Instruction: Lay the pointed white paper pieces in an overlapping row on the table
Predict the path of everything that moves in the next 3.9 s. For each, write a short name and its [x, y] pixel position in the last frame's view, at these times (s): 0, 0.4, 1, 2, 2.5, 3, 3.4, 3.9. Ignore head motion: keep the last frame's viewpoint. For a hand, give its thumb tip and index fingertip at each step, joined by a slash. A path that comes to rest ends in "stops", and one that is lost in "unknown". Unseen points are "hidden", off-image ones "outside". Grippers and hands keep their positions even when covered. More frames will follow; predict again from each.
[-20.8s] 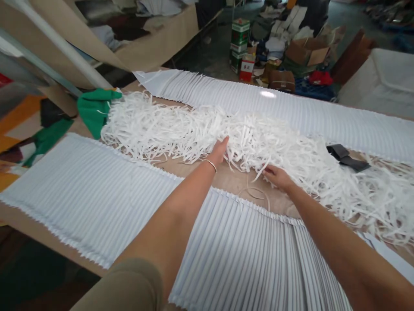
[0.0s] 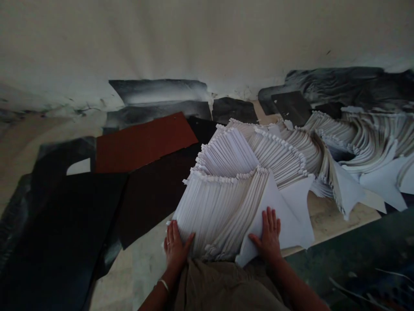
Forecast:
stack of pointed white paper pieces: [226, 216] [222, 224] [232, 202] [240, 211] [240, 211] [239, 202] [234, 188] [237, 192]
left hand: [191, 232]/[174, 222] [188, 242]/[169, 232] [193, 201]/[181, 191] unknown
right hand: [252, 235]/[266, 215] [250, 243]/[258, 230] [228, 233]/[249, 226] [250, 254]/[252, 242] [252, 266]/[266, 254] [265, 254]/[276, 234] [261, 228]/[269, 214] [269, 247]/[278, 234]

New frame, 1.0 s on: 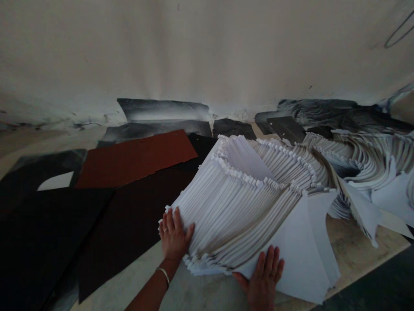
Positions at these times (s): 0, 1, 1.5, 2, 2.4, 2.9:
stack of pointed white paper pieces: [239, 220] [249, 233] [250, 232] [247, 221] [240, 204] [243, 209]
right hand: [235, 267]/[263, 253] [267, 303]/[269, 280] outside/[291, 302] [287, 303]/[298, 268] [277, 259]/[284, 237] [292, 290]/[300, 268]

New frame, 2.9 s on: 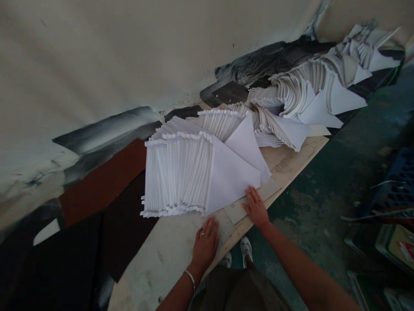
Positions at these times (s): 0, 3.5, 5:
stack of pointed white paper pieces: [197, 175] [201, 183] [200, 184]
left hand: [215, 237]/[218, 224] [210, 211]/[208, 196] [229, 224]/[236, 212]

